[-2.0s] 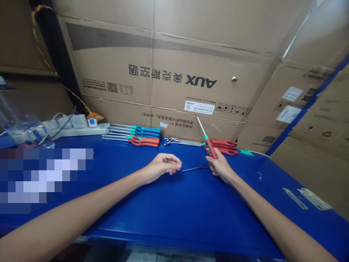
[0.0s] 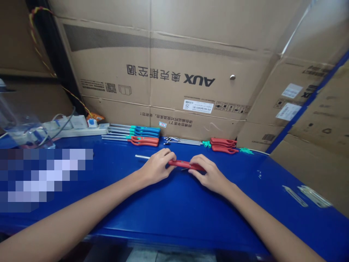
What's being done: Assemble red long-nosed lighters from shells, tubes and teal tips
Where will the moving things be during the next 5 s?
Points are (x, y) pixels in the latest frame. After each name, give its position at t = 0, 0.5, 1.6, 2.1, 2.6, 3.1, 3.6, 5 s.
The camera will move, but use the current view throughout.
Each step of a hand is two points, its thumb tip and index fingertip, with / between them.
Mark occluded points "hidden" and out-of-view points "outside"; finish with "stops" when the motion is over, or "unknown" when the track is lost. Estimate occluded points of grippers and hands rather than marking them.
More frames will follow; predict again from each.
red long-nosed lighter: (176, 163) (175, 164) (203, 145) (209, 143) (203, 145) (175, 158) (174, 157) (160, 145)
left hand: (175, 164)/(175, 164) (175, 166)/(175, 165) (179, 159)/(182, 155) (178, 163)/(176, 165) (178, 165)/(178, 163) (169, 157)/(173, 156) (168, 157)/(171, 159) (159, 144)/(161, 143)
right hand: (191, 171)/(189, 167) (191, 167)/(190, 168) (198, 155)/(200, 152) (203, 152)/(207, 151) (199, 157)/(200, 154) (194, 173)/(189, 164) (198, 170)/(196, 164) (198, 163)/(197, 156)

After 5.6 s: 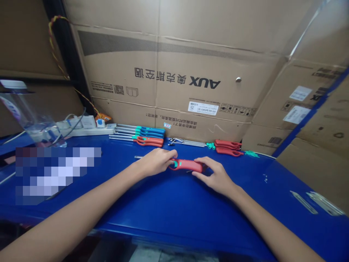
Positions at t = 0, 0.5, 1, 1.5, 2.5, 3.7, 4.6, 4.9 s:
red long-nosed lighter: (176, 164) (172, 165) (153, 153) (150, 151) (147, 149) stops
left hand: (169, 160)/(174, 160) (172, 171)/(166, 171) (149, 160)/(146, 161) (146, 154)/(147, 154) (141, 150)/(143, 151) stops
right hand: (194, 173)/(194, 159) (191, 173)/(190, 161) (198, 166)/(197, 162) (199, 167)/(198, 166) stops

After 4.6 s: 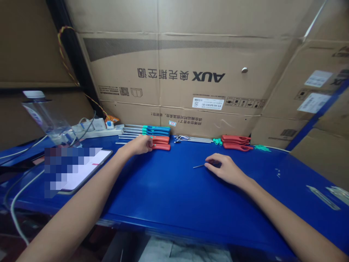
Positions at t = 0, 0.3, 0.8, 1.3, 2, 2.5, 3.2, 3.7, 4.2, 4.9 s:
small screwdriver: (203, 166) (203, 166) (203, 166) (203, 166) (203, 166) (203, 166) (212, 150) (213, 153) (207, 161) (208, 164)
red lighter shell half: (237, 146) (237, 146) (237, 146) (227, 145) (214, 143) (187, 153) (182, 152) (182, 154) (184, 161) (185, 162)
red lighter shell half: (237, 148) (237, 148) (237, 148) (227, 147) (214, 145) (187, 156) (181, 156) (182, 158) (184, 165) (185, 166)
left hand: (150, 150)/(152, 150) (149, 149)/(150, 148) (149, 149)/(150, 149) (172, 154)/(172, 153) (188, 161)/(192, 149) (185, 161)/(189, 152) (186, 162)/(183, 154) (187, 164)/(183, 155) (189, 172)/(188, 160) (188, 172)/(187, 162)

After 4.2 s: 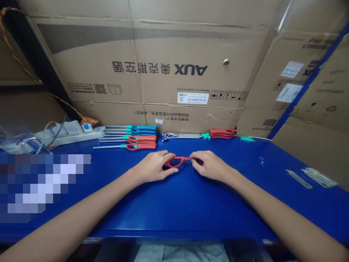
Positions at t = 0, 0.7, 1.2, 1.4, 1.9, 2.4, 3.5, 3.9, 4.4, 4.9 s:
small screwdriver: (190, 159) (191, 162) (194, 160) (199, 157) (206, 152) (206, 153) (194, 168) (188, 167) (193, 161) (189, 165)
red lighter shell half: (170, 161) (172, 162) (172, 159) (177, 154) (185, 148) (185, 147) (184, 157) (187, 161) (193, 155) (191, 157)
red lighter shell half: (170, 164) (172, 165) (170, 163) (167, 157) (173, 158) (185, 176) (183, 185) (183, 183) (180, 178) (182, 175)
left hand: (177, 171)/(176, 158) (176, 171)/(175, 160) (177, 167)/(174, 159) (173, 157)/(170, 154) (168, 147)/(167, 144) (177, 159)/(172, 162) (178, 167)/(178, 161) (181, 173)/(181, 160) (178, 169)/(178, 161) (171, 172)/(172, 164)
right hand: (193, 160)/(189, 162) (194, 163)/(193, 167) (199, 161)/(197, 164) (203, 158)/(201, 161) (211, 154)/(209, 156) (210, 155)/(208, 157) (198, 168)/(196, 173) (191, 168)/(189, 173) (197, 162)/(195, 168) (193, 164)/(191, 169)

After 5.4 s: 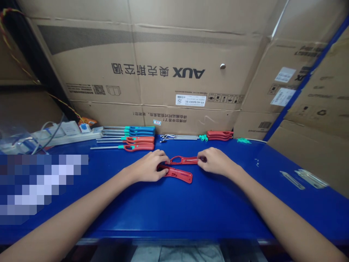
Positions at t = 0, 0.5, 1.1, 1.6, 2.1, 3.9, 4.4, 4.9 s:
small screwdriver: (195, 160) (191, 163) (189, 161) (187, 167) (186, 168) (249, 143) hidden hidden
red lighter shell half: (185, 160) (181, 164) (181, 166) (179, 165) (179, 165) (184, 168) stops
right hand: (201, 160)/(200, 164) (196, 164)/(196, 169) (193, 167)/(190, 166) (191, 170)/(189, 173) (192, 170)/(190, 174) (247, 146)/(246, 142) unknown

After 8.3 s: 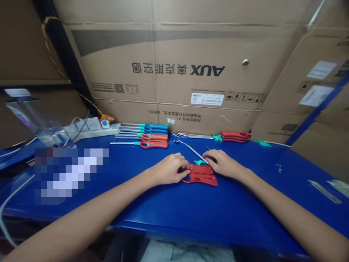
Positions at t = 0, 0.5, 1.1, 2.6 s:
metal tube with wires: (194, 151) (195, 150) (199, 141) (176, 147)
left hand: (189, 172)/(187, 173) (190, 171)/(188, 173) (189, 162)/(189, 162) (178, 145)/(183, 137)
right hand: (205, 158)/(202, 160) (207, 160)/(205, 160) (213, 148)/(210, 150) (203, 157)/(199, 153)

